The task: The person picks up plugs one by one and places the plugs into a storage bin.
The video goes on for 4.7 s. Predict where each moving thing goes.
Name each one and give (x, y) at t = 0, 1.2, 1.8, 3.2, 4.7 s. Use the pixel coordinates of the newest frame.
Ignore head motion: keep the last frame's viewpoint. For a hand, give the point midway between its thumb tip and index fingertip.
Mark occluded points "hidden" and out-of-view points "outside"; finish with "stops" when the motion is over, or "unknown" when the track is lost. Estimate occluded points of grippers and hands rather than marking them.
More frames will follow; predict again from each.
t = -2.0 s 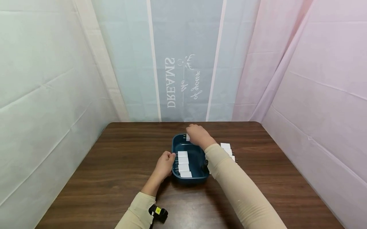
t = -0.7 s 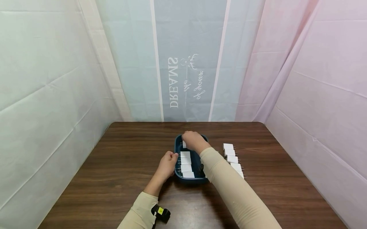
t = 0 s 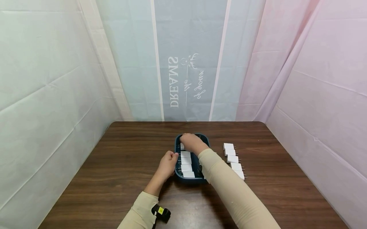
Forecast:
right hand: (186, 146) (186, 148) (185, 148) (189, 141) (209, 155)

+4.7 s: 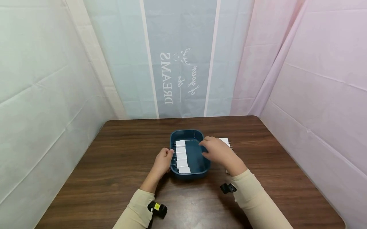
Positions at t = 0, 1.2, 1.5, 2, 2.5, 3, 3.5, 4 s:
right hand: (204, 151) (222, 160) (226, 164) (234, 170) stops

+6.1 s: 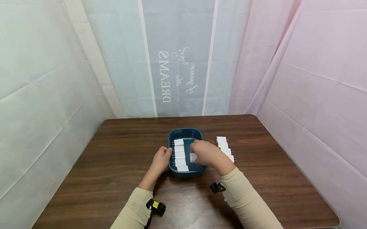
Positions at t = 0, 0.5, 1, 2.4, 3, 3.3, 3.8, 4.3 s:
white plug: (194, 157) (193, 163) (193, 166) stops
right hand: (196, 158) (197, 165) (196, 167) (195, 169) (196, 164) (198, 163) (205, 157) (215, 156)

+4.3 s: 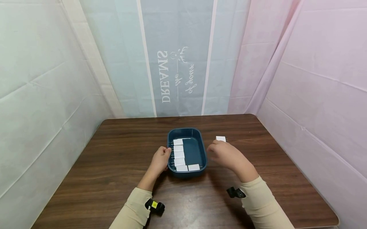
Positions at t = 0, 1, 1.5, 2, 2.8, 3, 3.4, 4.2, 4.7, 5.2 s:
white plug: hidden (227, 157) (227, 158) (226, 158) (226, 160) (224, 160) (222, 157) (215, 151) (205, 147) (198, 148)
right hand: (214, 156) (228, 159) (230, 159) (230, 160) (230, 161) (228, 161) (226, 158) (219, 152) (209, 149) (201, 150)

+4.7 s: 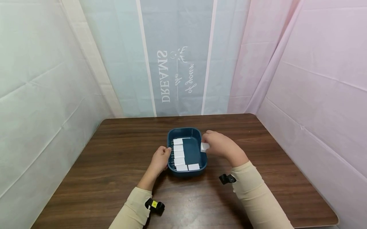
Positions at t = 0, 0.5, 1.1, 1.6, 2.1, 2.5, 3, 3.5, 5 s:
white plug: (205, 147) (198, 148) (193, 153) (191, 157) (191, 157) (191, 159) stops
right hand: (208, 148) (200, 149) (195, 155) (194, 158) (194, 159) (194, 160) (193, 162) (194, 163) (191, 155)

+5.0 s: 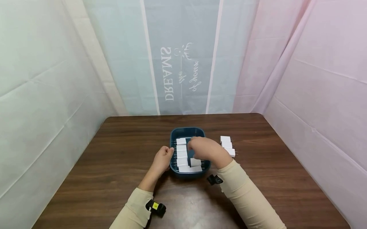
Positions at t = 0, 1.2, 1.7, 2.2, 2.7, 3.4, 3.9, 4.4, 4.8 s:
right hand: (194, 156) (216, 134) (223, 135) (228, 136) stops

